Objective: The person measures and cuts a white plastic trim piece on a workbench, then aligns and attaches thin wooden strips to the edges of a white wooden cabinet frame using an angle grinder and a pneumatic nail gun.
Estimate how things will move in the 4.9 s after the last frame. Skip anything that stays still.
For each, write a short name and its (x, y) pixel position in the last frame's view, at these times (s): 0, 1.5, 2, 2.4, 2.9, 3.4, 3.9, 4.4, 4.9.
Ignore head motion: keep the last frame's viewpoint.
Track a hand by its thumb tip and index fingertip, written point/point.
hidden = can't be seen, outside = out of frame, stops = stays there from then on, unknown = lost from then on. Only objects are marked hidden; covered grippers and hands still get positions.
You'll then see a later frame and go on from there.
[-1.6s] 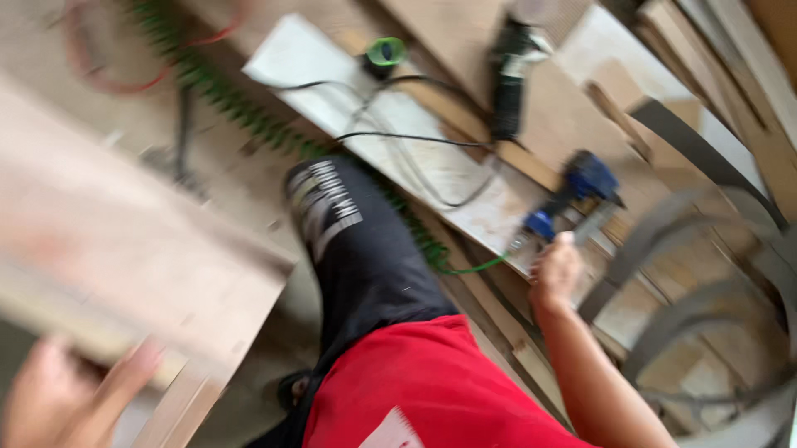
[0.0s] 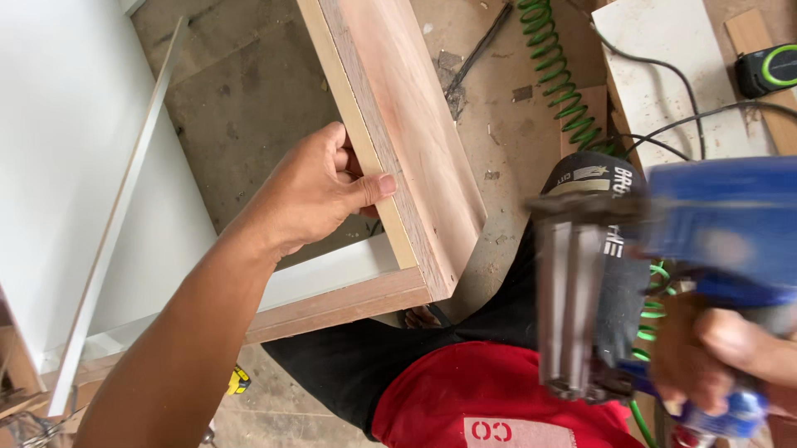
blue pneumatic nail gun: (697, 268) (577, 267) (577, 261) (579, 255) outside outside outside outside outside
left hand: (394, 187)/(374, 168) (399, 200)/(375, 177) (400, 198)/(383, 170) (402, 196)/(374, 181) (452, 224)/(399, 154) (609, 324)/(570, 290) (517, 443)/(563, 324) outside/(542, 332) (327, 139)/(317, 97)
right hand: (666, 316)/(602, 265) (572, 322)/(542, 315) (568, 316)/(537, 310) (565, 310)/(538, 306) (792, 181)/(705, 130) outside outside outside outside

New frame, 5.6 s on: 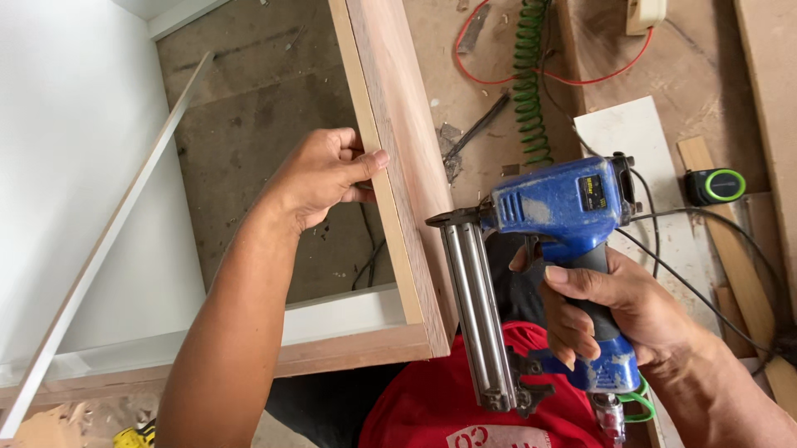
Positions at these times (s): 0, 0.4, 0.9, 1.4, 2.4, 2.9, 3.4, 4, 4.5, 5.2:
blue pneumatic nail gun: (550, 255) (539, 235) (529, 236) (529, 238) (511, 146) (504, 146) (503, 150) (502, 60) (476, 48) (476, 51)
left hand: (387, 165)/(387, 162) (384, 166)/(382, 162) (381, 168)/(380, 165) (382, 165)/(382, 164) (361, 77)/(363, 80) (359, 78)/(364, 78) (362, 77)/(363, 80) (345, 11)/(348, 22) (345, 6)/(350, 13) (347, 7)/(351, 14)
right hand: (552, 284)/(518, 276) (538, 259)/(506, 254) (527, 265)/(503, 265) (524, 273)/(501, 268) (510, 172)/(487, 177) (500, 173)/(477, 178) (498, 178)/(478, 181) (494, 87)/(476, 93) (471, 74)/(456, 82) (468, 82)/(460, 89)

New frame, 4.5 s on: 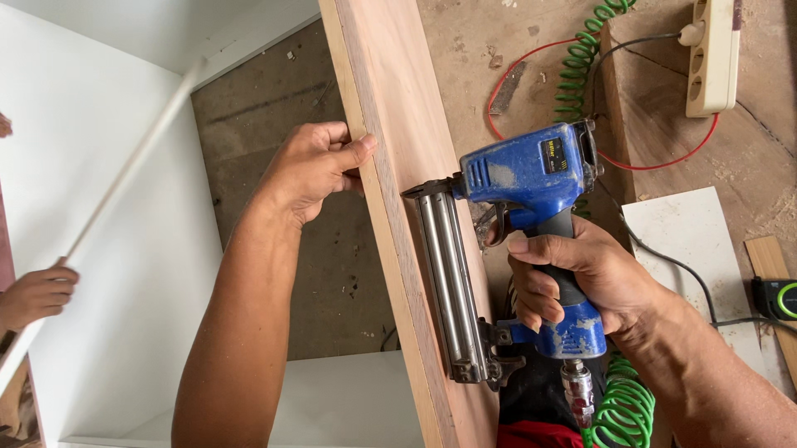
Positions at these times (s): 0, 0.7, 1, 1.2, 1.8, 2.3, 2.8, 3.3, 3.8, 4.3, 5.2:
blue pneumatic nail gun: (521, 224) (521, 225) (525, 233) (531, 187) (496, 130) (492, 125) (490, 125) outside outside hidden outside
left hand: (376, 149)/(381, 145) (378, 148)/(382, 148) (378, 149)/(381, 152) (374, 138)/(377, 135) (357, 66)/(362, 74) (359, 68)/(365, 75) (355, 60)/(354, 74) (398, 154)/(401, 161) (415, 307)/(402, 276) outside (362, 18)/(344, 35)
right hand: (515, 255)/(498, 256) (512, 261)/(503, 263) (514, 271)/(498, 262) (522, 219)/(502, 217) (490, 153)/(475, 157) (486, 150)/(473, 154) (478, 155)/(488, 164) outside outside unknown

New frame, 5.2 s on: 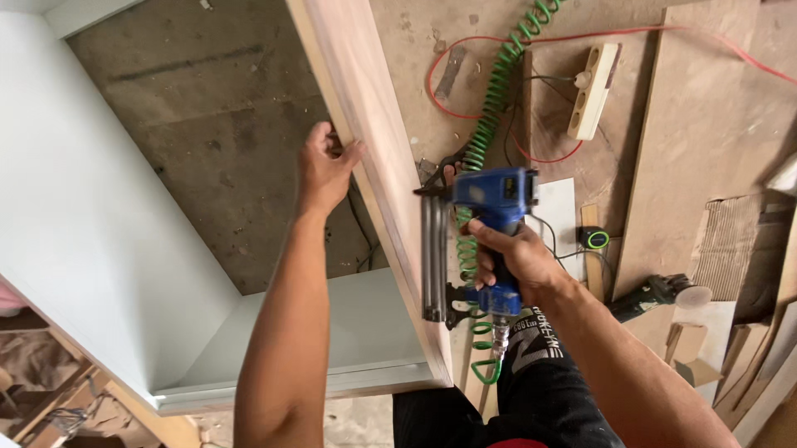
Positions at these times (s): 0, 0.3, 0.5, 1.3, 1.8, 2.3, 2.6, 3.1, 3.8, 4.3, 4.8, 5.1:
blue pneumatic nail gun: (483, 227) (456, 207) (453, 202) (451, 197) (448, 172) (429, 137) (431, 135) (438, 136) (566, 210) (491, 85) (399, 38) (396, 29)
left hand: (368, 150)/(344, 139) (354, 143)/(345, 149) (353, 139)/(345, 145) (352, 140)/(341, 155) (331, 89)/(323, 98) (324, 54)/(318, 66) (324, 54)/(320, 63) (325, 53)/(319, 65) (321, 56)/(315, 67) (311, 39)/(289, 34) outside outside
right hand: (467, 226)/(470, 247) (444, 208)/(444, 224) (441, 203)/(443, 220) (436, 204)/(441, 222) (436, 177)/(439, 193) (421, 143)/(419, 159) (421, 145)/(421, 160) (428, 146)/(424, 159) (546, 211)/(555, 245) (464, 97)/(471, 130) (380, 45)/(395, 68) (373, 37)/(389, 57)

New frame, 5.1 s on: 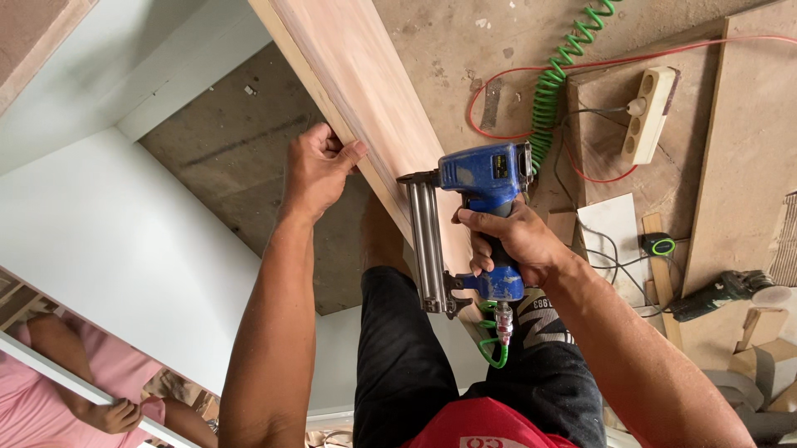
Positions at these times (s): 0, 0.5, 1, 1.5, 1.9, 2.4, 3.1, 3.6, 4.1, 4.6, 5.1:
blue pneumatic nail gun: (473, 212) (474, 213) (468, 170) (438, 126) (436, 132) (436, 118) (402, 60) (399, 59) (394, 34) outside outside
left hand: (364, 148)/(350, 150) (361, 151)/(347, 157) (324, 95)/(315, 103) (311, 63)/(299, 76) (312, 66)/(296, 85) (306, 60)/(293, 82) outside/(240, 8) outside/(226, 10) outside outside outside
right hand: (454, 221)/(470, 237) (458, 225)/(468, 237) (450, 181)/(467, 205) (421, 143)/(439, 164) (422, 156)/(438, 172) (419, 134)/(434, 155) (390, 78)/(391, 95) (386, 85)/(391, 98) (373, 47)/(378, 72) (358, 21)/(362, 34) (348, 4)/(352, 9)

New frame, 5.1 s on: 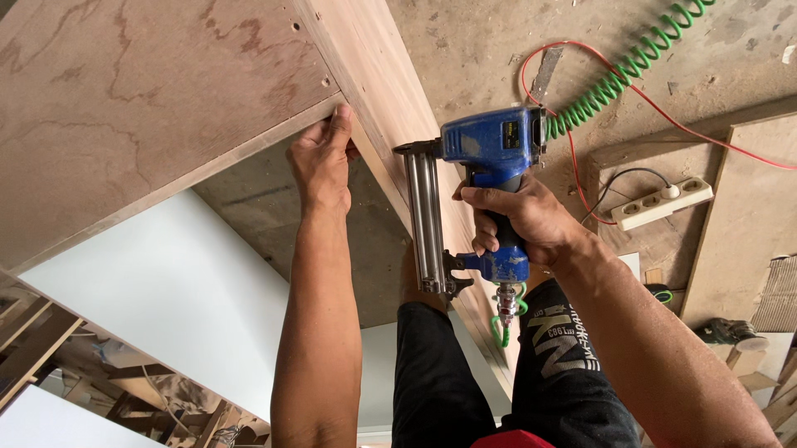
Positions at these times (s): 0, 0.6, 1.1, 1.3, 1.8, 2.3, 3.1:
blue pneumatic nail gun: (479, 183) (475, 178) (479, 182) (482, 178) (472, 158) (458, 147) (464, 152)
left hand: (346, 111)/(352, 131) (347, 115)/(352, 139) (347, 115)/(350, 140) (347, 117)/(351, 138) (356, 141)/(365, 157) (374, 165)/(380, 178) (374, 166)/(380, 177)
right hand: (465, 202)/(465, 201) (456, 196)/(466, 207) (462, 200)/(464, 201) (466, 196)/(467, 202) (455, 171)/(469, 192) (443, 161)/(444, 173) (448, 163)/(463, 188)

